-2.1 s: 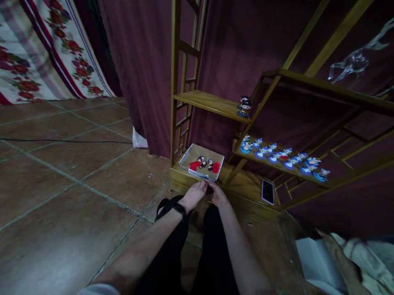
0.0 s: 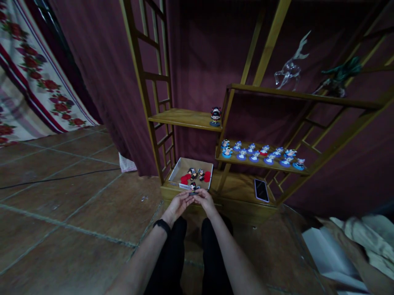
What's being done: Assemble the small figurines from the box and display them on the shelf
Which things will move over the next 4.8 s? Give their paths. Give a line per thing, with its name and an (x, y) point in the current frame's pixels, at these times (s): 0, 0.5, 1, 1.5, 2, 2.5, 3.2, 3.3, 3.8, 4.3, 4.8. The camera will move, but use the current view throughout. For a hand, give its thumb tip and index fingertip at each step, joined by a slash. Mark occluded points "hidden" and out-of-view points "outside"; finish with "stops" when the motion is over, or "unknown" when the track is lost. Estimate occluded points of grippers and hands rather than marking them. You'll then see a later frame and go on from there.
black-haired figurine on dark base: (193, 188) (193, 187) (191, 186) (194, 186) (192, 189) (195, 191) (195, 193) (194, 195) (197, 198) (198, 198) (197, 195)
left hand: (190, 196)/(191, 191) (189, 194)/(191, 190) (188, 192)/(190, 191) (188, 193)/(190, 191) (192, 195)/(189, 187) (195, 199)/(194, 190) (193, 201)/(195, 194) stops
right hand: (195, 196)/(196, 192) (195, 195)/(195, 192) (195, 195)/(195, 191) (195, 194)/(195, 192) (196, 193)/(195, 192) (197, 195)/(197, 191) (196, 199)/(196, 194) (196, 200)/(197, 194) stops

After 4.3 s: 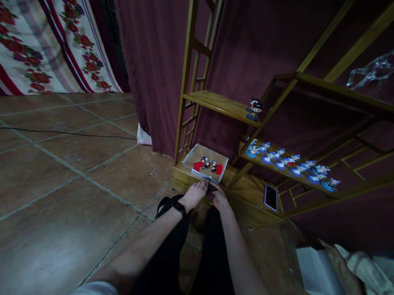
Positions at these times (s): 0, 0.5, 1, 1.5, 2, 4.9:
black-haired figurine on dark base: (211, 188) (211, 184) (210, 182) (209, 181) (210, 181) (255, 111)
left hand: (204, 191)/(209, 185) (205, 190)/(208, 183) (206, 188)/(208, 183) (207, 188)/(207, 183) (209, 189)/(207, 182) (203, 183)/(204, 175)
right hand: (210, 193)/(211, 183) (209, 191)/(211, 184) (209, 188)/(211, 184) (210, 187)/(211, 183) (210, 188)/(211, 183) (203, 188)/(201, 188)

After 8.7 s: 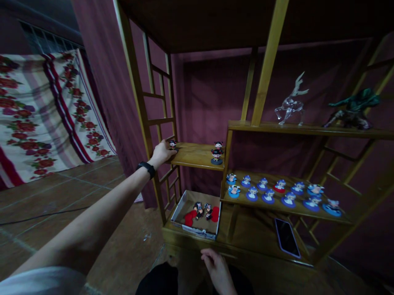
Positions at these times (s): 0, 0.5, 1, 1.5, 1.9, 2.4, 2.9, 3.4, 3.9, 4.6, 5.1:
round red figurine base: hidden hidden (213, 208) (199, 206) (187, 205) (186, 205) (193, 206) (192, 209) stops
left hand: (178, 152)/(170, 145) (185, 206)/(185, 203) (180, 202)/(180, 198) (190, 206)/(191, 204) (187, 208)/(186, 204) (185, 207)/(183, 203) (192, 205)/(192, 205) (192, 204)/(191, 206) (192, 206)/(190, 207) (191, 206)/(191, 204) (193, 206)/(193, 204)
right hand: (205, 256)/(201, 254) (207, 232)/(204, 231) (210, 213)/(209, 212) unknown

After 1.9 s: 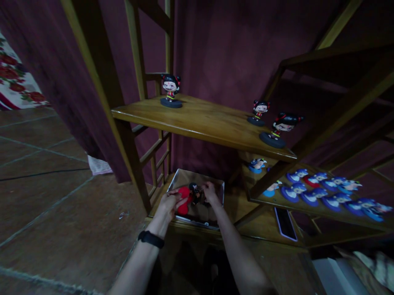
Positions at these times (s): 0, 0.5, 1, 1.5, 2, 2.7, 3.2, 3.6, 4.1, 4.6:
small white-headed figurine: hidden (198, 192) (202, 191) (198, 192) (195, 196) (193, 194) (194, 192) (196, 196) (204, 226) (207, 277)
round red figurine base: (183, 193) (182, 192) (193, 195) (192, 199) (192, 202) (193, 202) (194, 201) (196, 204) (204, 236) (206, 263)
left hand: (183, 196)/(182, 191) (180, 195)/(177, 190) (193, 195)/(192, 194) (193, 194)/(191, 196) (192, 196)/(189, 197) (191, 196)/(190, 192) (194, 196)/(194, 192) (193, 201)/(194, 197) (200, 233)/(200, 225) (205, 278)/(203, 257)
right hand: (202, 186)/(200, 187) (197, 185)/(197, 184) (200, 192)/(201, 188) (197, 195)/(196, 189) (195, 199)/(191, 192) (199, 197)/(196, 192) (199, 196)/(197, 194) (203, 200)/(200, 197) (213, 235)/(210, 229) (220, 289)/(215, 272)

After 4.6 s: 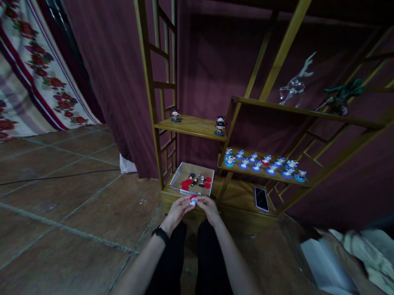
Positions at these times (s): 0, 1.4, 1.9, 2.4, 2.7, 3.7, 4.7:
round red figurine base: (193, 197) (191, 206) (190, 205) (189, 205) (189, 203) stops
left hand: (192, 202)/(192, 197) (191, 201)/(191, 201) (189, 202)/(190, 199) (190, 203)/(189, 199) (191, 203)/(189, 199) (189, 205)/(189, 199) (190, 205)/(184, 199)
right hand: (198, 203)/(197, 199) (195, 200)/(194, 201) (193, 202)/(192, 200) stops

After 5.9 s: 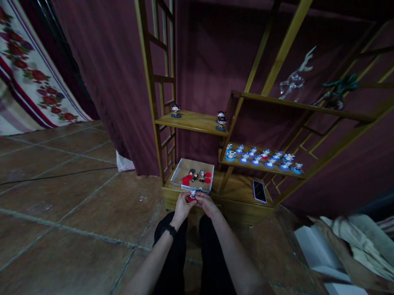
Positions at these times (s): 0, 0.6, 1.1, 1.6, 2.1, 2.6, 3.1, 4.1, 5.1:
small white-headed figurine: (193, 194) (197, 195) (199, 196) (193, 193) (193, 191) (193, 193) (187, 180) (200, 189) (205, 187)
round red figurine base: (191, 199) hidden hidden (192, 198) (194, 196) (193, 198) (191, 177) (199, 193) (205, 192)
left hand: (195, 201)/(192, 195) (194, 202)/(199, 192) (193, 203)/(199, 193) (196, 200)/(194, 191) (197, 197)/(196, 195) (197, 199)/(197, 195) (192, 187)/(190, 184) (205, 117)/(201, 112) (221, 121)/(222, 114)
right hand: (196, 197)/(195, 194) (197, 199)/(197, 192) (197, 200)/(197, 192) (197, 196)/(196, 192) (198, 193)/(196, 194) (198, 196)/(196, 194) (200, 193)/(198, 192) (206, 191)/(202, 189) (211, 190)/(207, 188)

